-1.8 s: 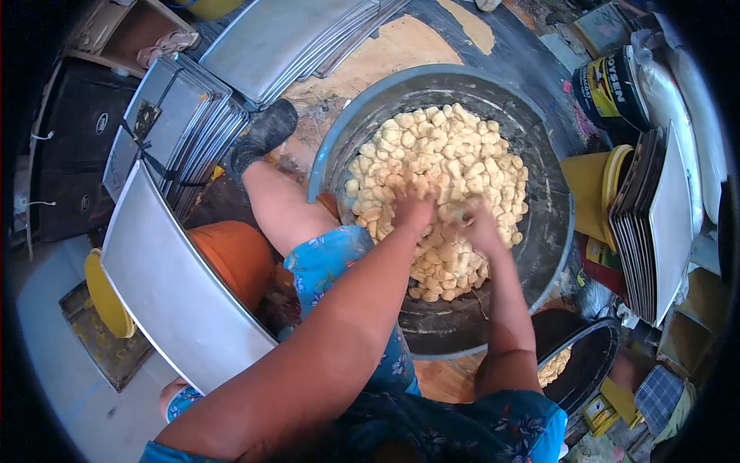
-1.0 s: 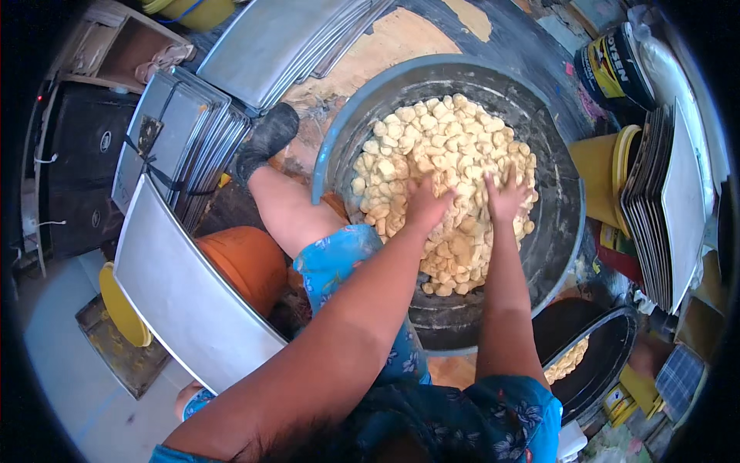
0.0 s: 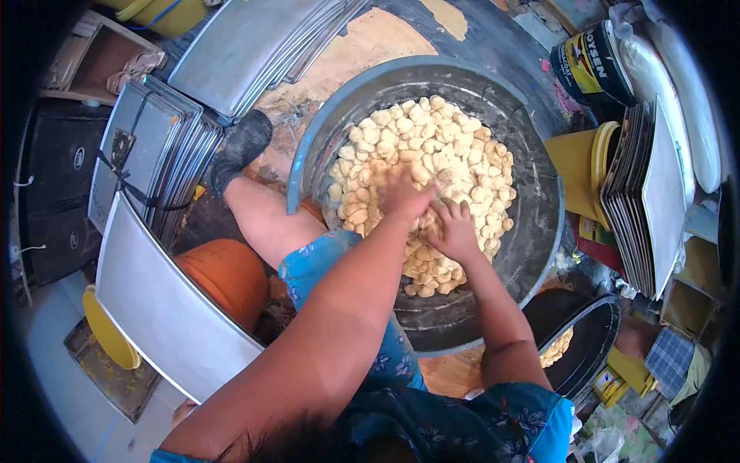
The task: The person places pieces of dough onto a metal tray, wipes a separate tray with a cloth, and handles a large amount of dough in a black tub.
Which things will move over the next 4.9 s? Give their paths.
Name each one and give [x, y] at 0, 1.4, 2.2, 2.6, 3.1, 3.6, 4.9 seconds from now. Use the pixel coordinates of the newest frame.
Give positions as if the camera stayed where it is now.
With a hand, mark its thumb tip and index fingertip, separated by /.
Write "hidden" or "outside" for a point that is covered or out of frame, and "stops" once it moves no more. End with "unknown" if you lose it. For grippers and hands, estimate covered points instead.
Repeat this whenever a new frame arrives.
bunch of dough pieces: hidden [445, 216] [183, 336] [189, 342] stops
dough piece: hidden hidden hidden hidden [132, 326] [122, 312] [101, 296]
left hand: [434, 182]/[404, 165] [438, 235]/[450, 197] [183, 349]/[159, 315] [161, 337]/[152, 313] [143, 309]/[136, 299] [135, 291]/[124, 284] [128, 234]/[117, 221]
right hand: [426, 228]/[436, 194] [451, 239]/[466, 203] [201, 348]/[152, 334] [171, 317]/[142, 285] [145, 287]/[136, 269] [129, 239]/[122, 226] [136, 219]/[119, 197]

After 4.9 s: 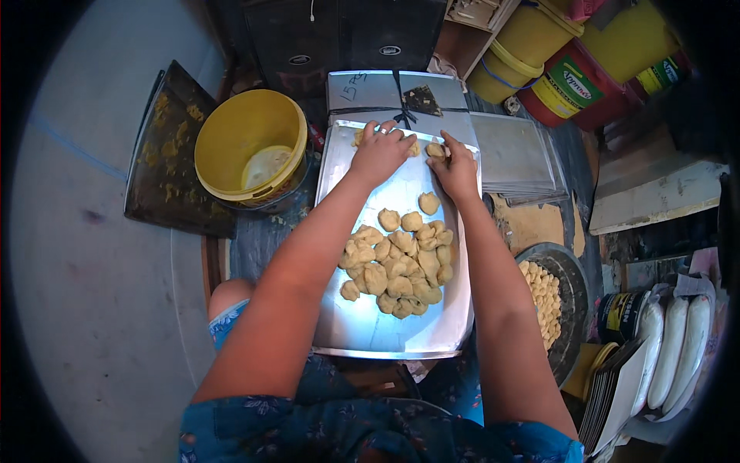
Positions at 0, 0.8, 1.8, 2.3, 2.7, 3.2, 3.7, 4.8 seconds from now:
dough piece: [429, 203] [439, 152] [447, 152] stops
left hand: [405, 152]/[409, 135] [400, 159]/[401, 136] [355, 166]/[360, 155] [380, 168]/[391, 152] [398, 177]/[402, 156] [413, 173]/[416, 158] [415, 178]/[425, 162] [354, 221]/[355, 201]
right hand: [429, 159]/[439, 135] [431, 158]/[436, 136] [385, 171]/[391, 159] [409, 170]/[412, 163] [409, 227]/[404, 212] [422, 182]/[431, 164] [433, 187]/[435, 173] [443, 151]/[441, 135]

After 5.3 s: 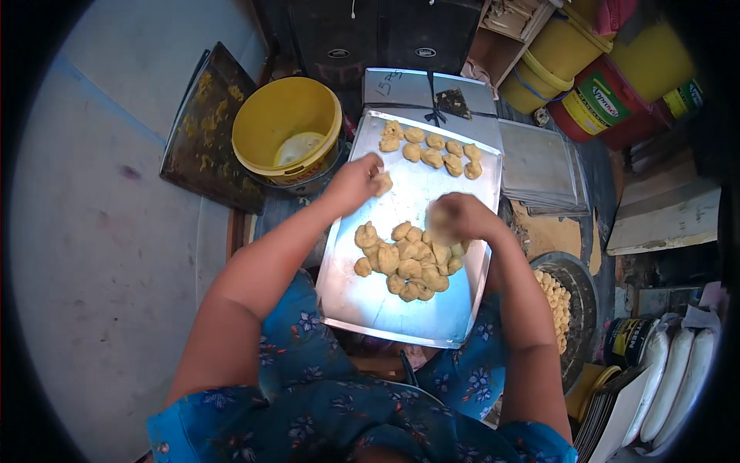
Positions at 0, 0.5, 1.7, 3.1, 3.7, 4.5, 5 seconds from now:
dough piece: hidden [479, 233] [476, 232] [470, 189] stops
left hand: [380, 186]/[379, 173] [381, 167]/[388, 150] [401, 190]/[410, 177] [388, 190]/[401, 180] [395, 198]/[405, 188] [404, 209]/[420, 194] [410, 214]/[427, 194]
right hand: [438, 218]/[433, 202] [401, 222]/[407, 206] [476, 232]/[472, 213] [415, 237]/[412, 228] [408, 247]/[404, 224] [436, 228]/[437, 219] [457, 227]/[457, 215]

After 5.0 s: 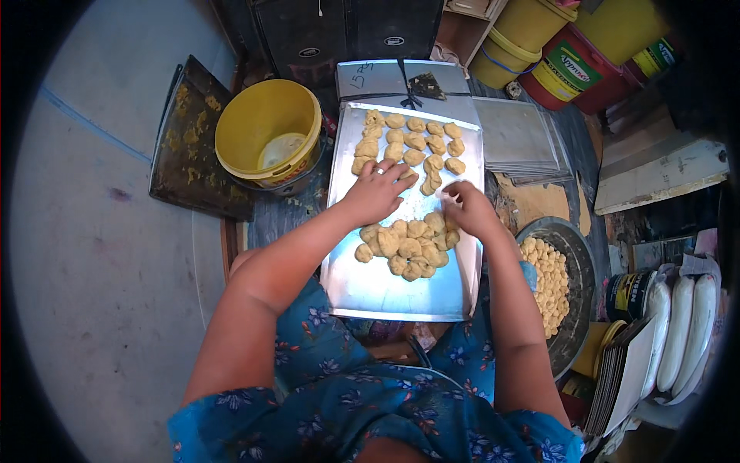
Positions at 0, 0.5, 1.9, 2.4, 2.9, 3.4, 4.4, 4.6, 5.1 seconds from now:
left hand: [399, 197]/[414, 176] [427, 186]/[432, 183] [368, 188]/[360, 179] [385, 203]/[393, 184] [401, 204]/[410, 194] [408, 218]/[428, 208] [357, 202]/[357, 195] [367, 205]/[369, 199] [392, 219]/[404, 207]
right hand: [446, 204]/[445, 193] [459, 199]/[456, 193] [387, 208]/[390, 193] [419, 200]/[421, 188] [428, 205]/[441, 195] [455, 206]/[459, 196] [377, 225]/[383, 213] [379, 247]/[381, 237] [405, 247]/[418, 228]

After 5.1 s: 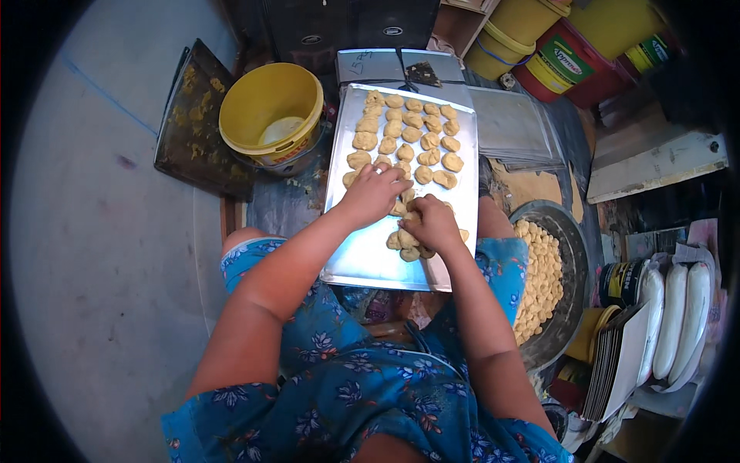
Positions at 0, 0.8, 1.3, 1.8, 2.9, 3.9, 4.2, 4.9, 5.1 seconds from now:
left hand: [391, 193]/[402, 182] [399, 196]/[408, 186] [403, 209]/[418, 198] [408, 224]/[412, 216] [359, 185]/[357, 158] [360, 185]/[358, 159] [360, 186]/[359, 158] [362, 185]/[361, 160] [368, 180]/[366, 159]
right hand: [403, 221]/[415, 203] [446, 201]/[451, 193] [446, 199]/[450, 191] [458, 188]/[458, 172] [399, 192]/[400, 179] [407, 151]/[410, 145] [391, 161]/[390, 151] [400, 189]/[396, 177] [413, 197]/[410, 186]

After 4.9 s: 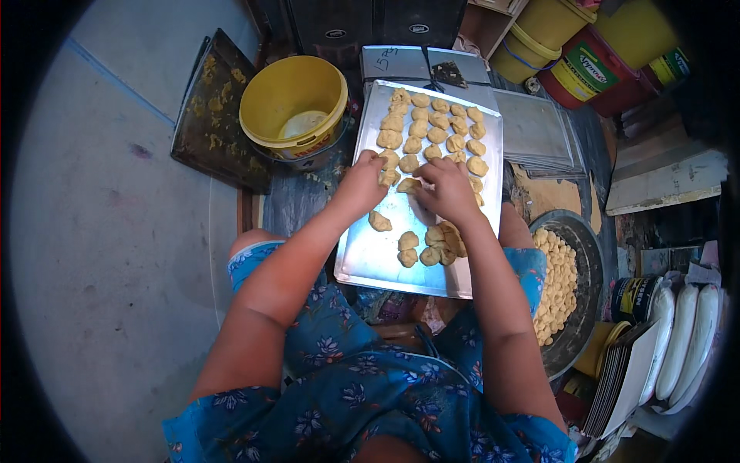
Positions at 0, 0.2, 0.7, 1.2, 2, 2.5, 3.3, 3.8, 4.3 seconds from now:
left hand: [385, 184]/[385, 159] [391, 180]/[390, 158] [400, 181]/[406, 165] [423, 211]/[437, 198] [374, 211]/[376, 197] [399, 204]/[411, 196] [424, 215]/[428, 204] [445, 219]/[450, 209] [423, 234]/[428, 221]
right hand: [423, 191]/[420, 178] [436, 200]/[434, 188] [456, 199]/[451, 188] [459, 165]/[464, 152] [403, 217]/[414, 194] [428, 225]/[433, 209] [457, 219]/[452, 204] [473, 238]/[471, 230] [472, 217]/[468, 209]

